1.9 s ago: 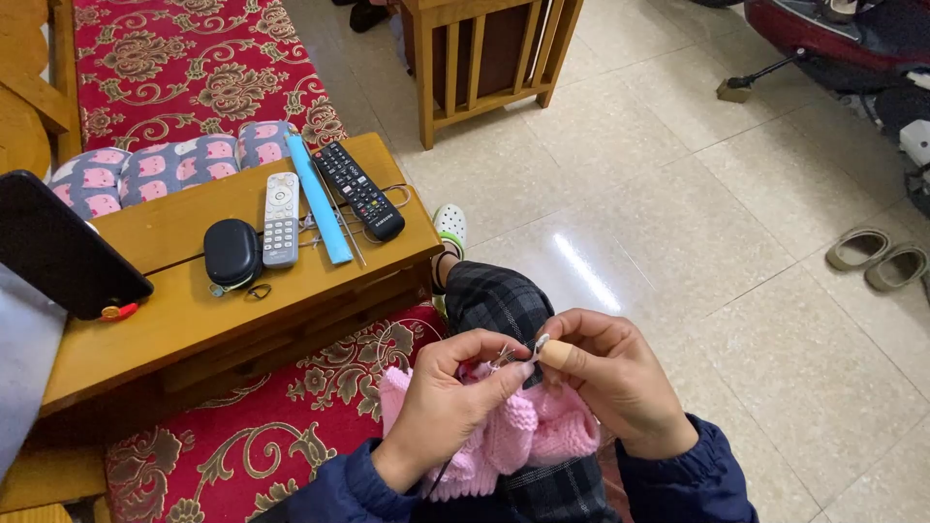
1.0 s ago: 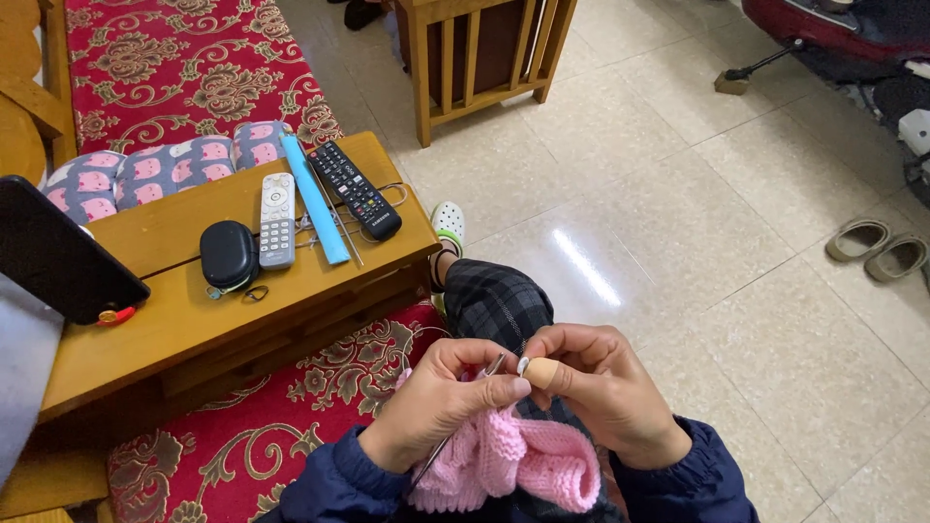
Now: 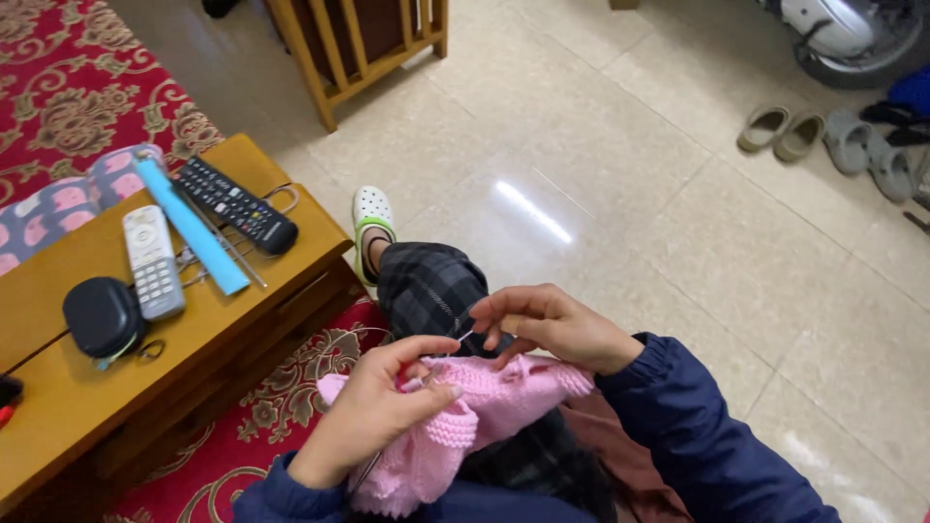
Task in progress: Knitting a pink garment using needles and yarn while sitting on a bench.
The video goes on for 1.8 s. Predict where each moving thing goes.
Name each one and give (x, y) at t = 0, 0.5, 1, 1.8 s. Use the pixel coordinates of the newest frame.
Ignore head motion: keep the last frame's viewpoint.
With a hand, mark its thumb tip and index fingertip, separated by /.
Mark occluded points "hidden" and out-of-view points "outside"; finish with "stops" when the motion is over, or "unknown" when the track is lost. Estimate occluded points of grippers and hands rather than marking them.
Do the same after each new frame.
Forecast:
pink knitting on circular needles: (458, 418) (464, 403) (466, 402) (467, 380)
left hand: (460, 390)/(467, 349) (457, 430)/(469, 421) (464, 440)/(476, 430) (512, 303)/(517, 245)
right hand: (499, 324)/(470, 320) (508, 314)/(513, 318) (495, 345)/(484, 321) (569, 86)/(581, 81)

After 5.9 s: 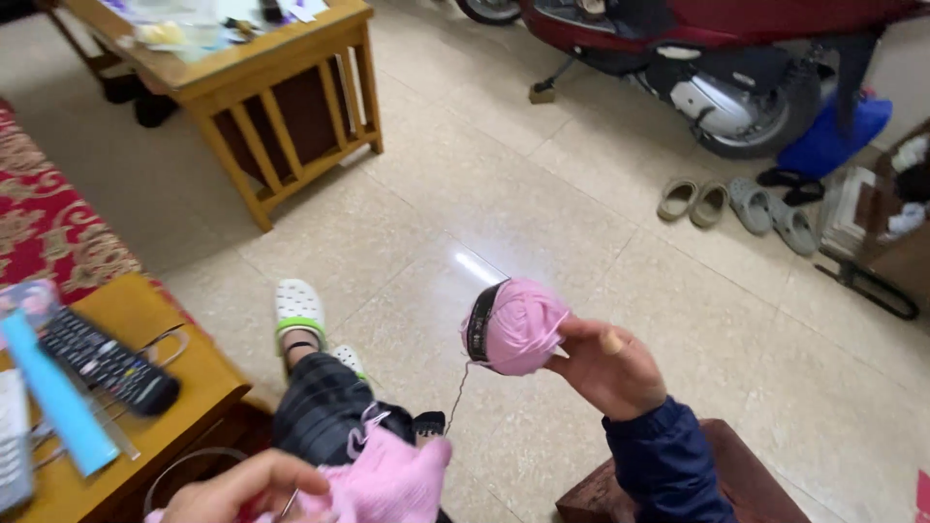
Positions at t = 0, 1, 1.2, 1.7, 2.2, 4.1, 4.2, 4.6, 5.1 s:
pink knitting on circular needles: (381, 482) (383, 488) (394, 491) (415, 471) (448, 455) hidden (371, 409) (413, 417) (405, 433)
pink yarn ball: (516, 325) (485, 344) (478, 349) (586, 325) (720, 366) outside (648, 404) stops
black paper yarn band: (481, 321) (432, 365) (421, 365) (444, 354) (500, 360) (531, 400) stops
brown cloth-covered stool: (719, 479) (719, 479) (719, 479) (719, 479) (719, 479) (719, 479) outside outside (696, 426)
left hand: (324, 505)/(320, 502) (381, 409)/(383, 390) (417, 389)/(407, 370) (441, 369)/(403, 415) (501, 365)/(486, 328) unknown
right hand: (604, 337)/(562, 328) (474, 349)/(474, 328) (472, 364)/(470, 324) (643, 321)/(612, 287) (791, 369)/(757, 337) outside outside outside (738, 437)/(786, 452)

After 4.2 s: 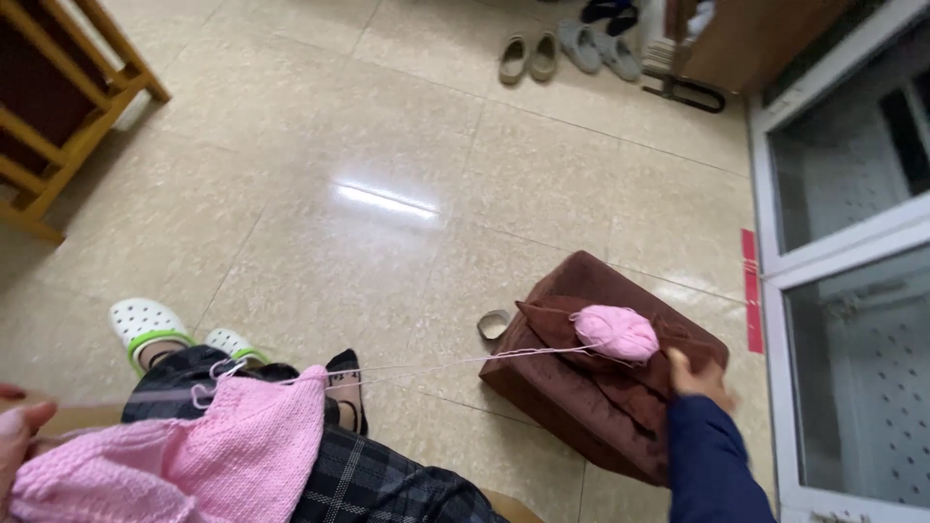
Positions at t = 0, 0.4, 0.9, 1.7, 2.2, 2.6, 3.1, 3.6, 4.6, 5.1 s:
pink knitting on circular needles: (203, 453) (220, 459) (180, 509) outside outside outside outside outside outside outside
brown cloth-covered stool: (603, 370) (601, 340) (517, 299) (427, 413) stops
left hand: (49, 408)/(25, 391) (79, 412)/(123, 415) unknown
right hand: (674, 348)/(711, 364) (665, 355)/(710, 366) (564, 279)/(602, 271) (1, 496)/outside outside outside outside outside outside outside

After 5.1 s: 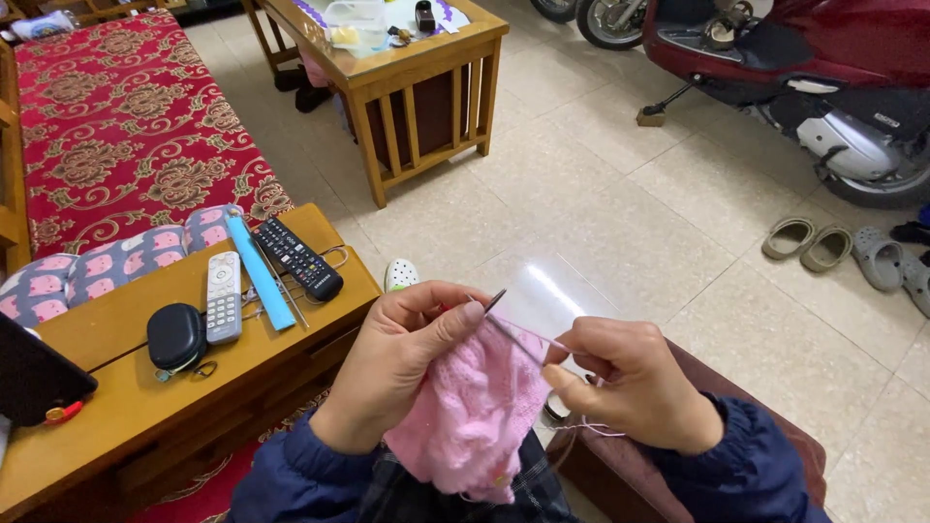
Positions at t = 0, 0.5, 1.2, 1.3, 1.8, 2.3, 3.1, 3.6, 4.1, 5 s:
pink knitting on circular needles: (472, 407) (464, 400) (475, 389) (475, 390) (475, 381) (477, 383) (464, 394) (476, 382) (492, 324) (445, 338)
left hand: (480, 313)/(490, 301) (475, 297)/(477, 289) (504, 315)/(512, 305) (499, 310)/(505, 298) (492, 302)/(484, 270) (480, 292)/(486, 276) (489, 307)/(507, 326) (440, 338)/(455, 350) (474, 258)/(482, 264) (448, 313)/(446, 257)
right hand: (558, 365)/(552, 362) (576, 329)/(563, 320) (529, 302)/(522, 308) (525, 309)/(516, 303) (512, 312)/(501, 292) (519, 309)/(509, 290) (535, 303)/(541, 336) (594, 285)/(590, 327) (603, 203)/(595, 253) (516, 284)/(508, 316)

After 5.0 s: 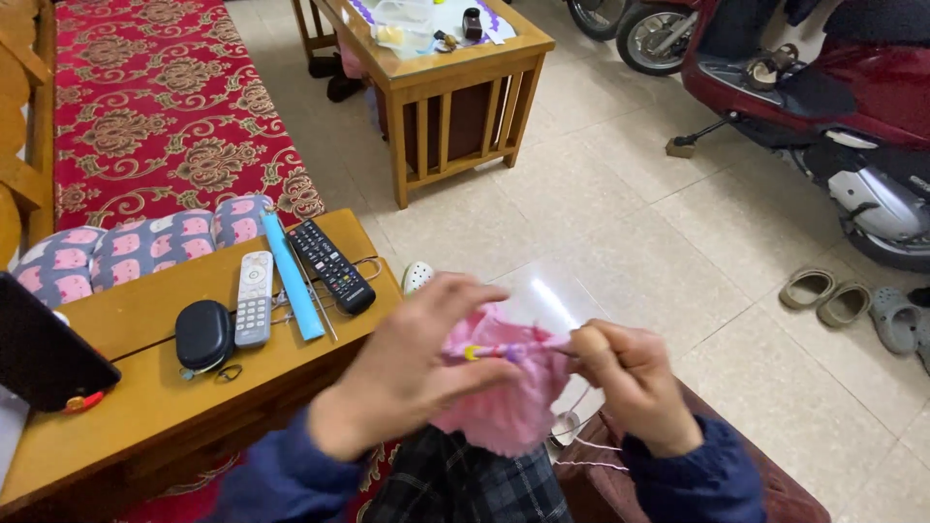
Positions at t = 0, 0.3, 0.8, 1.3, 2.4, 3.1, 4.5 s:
pink knitting on circular needles: (501, 389) (499, 390) (513, 363) stops
left hand: (514, 370)/(511, 306) (541, 336)/(552, 321) (544, 307)/(557, 302) (546, 306)/(552, 297) (539, 305)/(546, 297) (535, 301)/(543, 294) (532, 296)/(541, 292)
right hand: (579, 340)/(563, 371) (561, 323)/(561, 363) (577, 323)/(565, 281) (573, 319)/(561, 276) (563, 318)/(548, 281) (554, 319)/(560, 335) (586, 281)/(570, 257)

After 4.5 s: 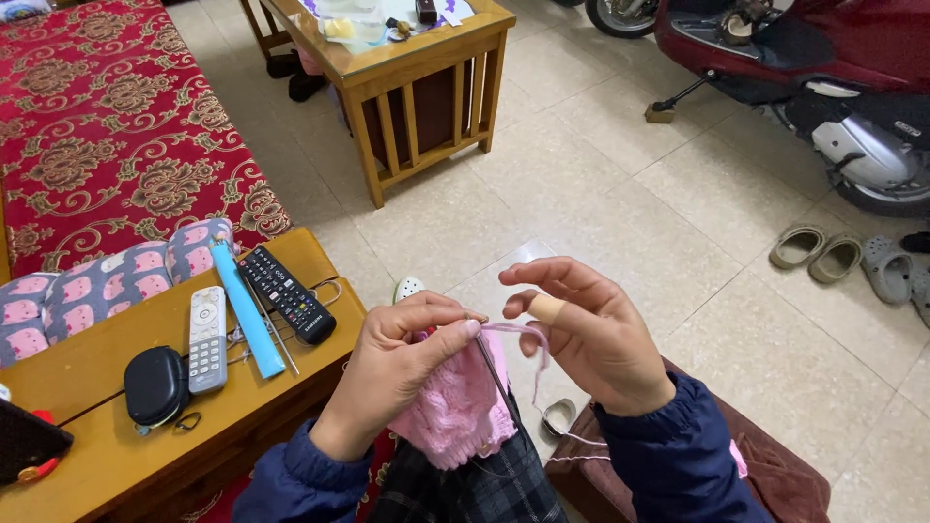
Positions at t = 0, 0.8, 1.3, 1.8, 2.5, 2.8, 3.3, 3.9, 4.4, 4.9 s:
left hand: (476, 329)/(487, 322) (472, 323)/(481, 314) (475, 327)/(483, 320) (474, 327)/(484, 316) (465, 326)/(471, 310) (463, 322)/(468, 305) (470, 328)/(478, 309) (460, 316)/(467, 306) (477, 333)/(477, 320) (498, 358)/(502, 347)
right hand: (531, 307)/(513, 283) (519, 328)/(494, 310) (515, 322)/(503, 316) (491, 353)/(484, 334) (503, 366)/(472, 310) (486, 364)/(472, 305) (496, 338)/(480, 302) (500, 339)/(472, 305) (482, 344)/(478, 328) (508, 308)/(487, 293)

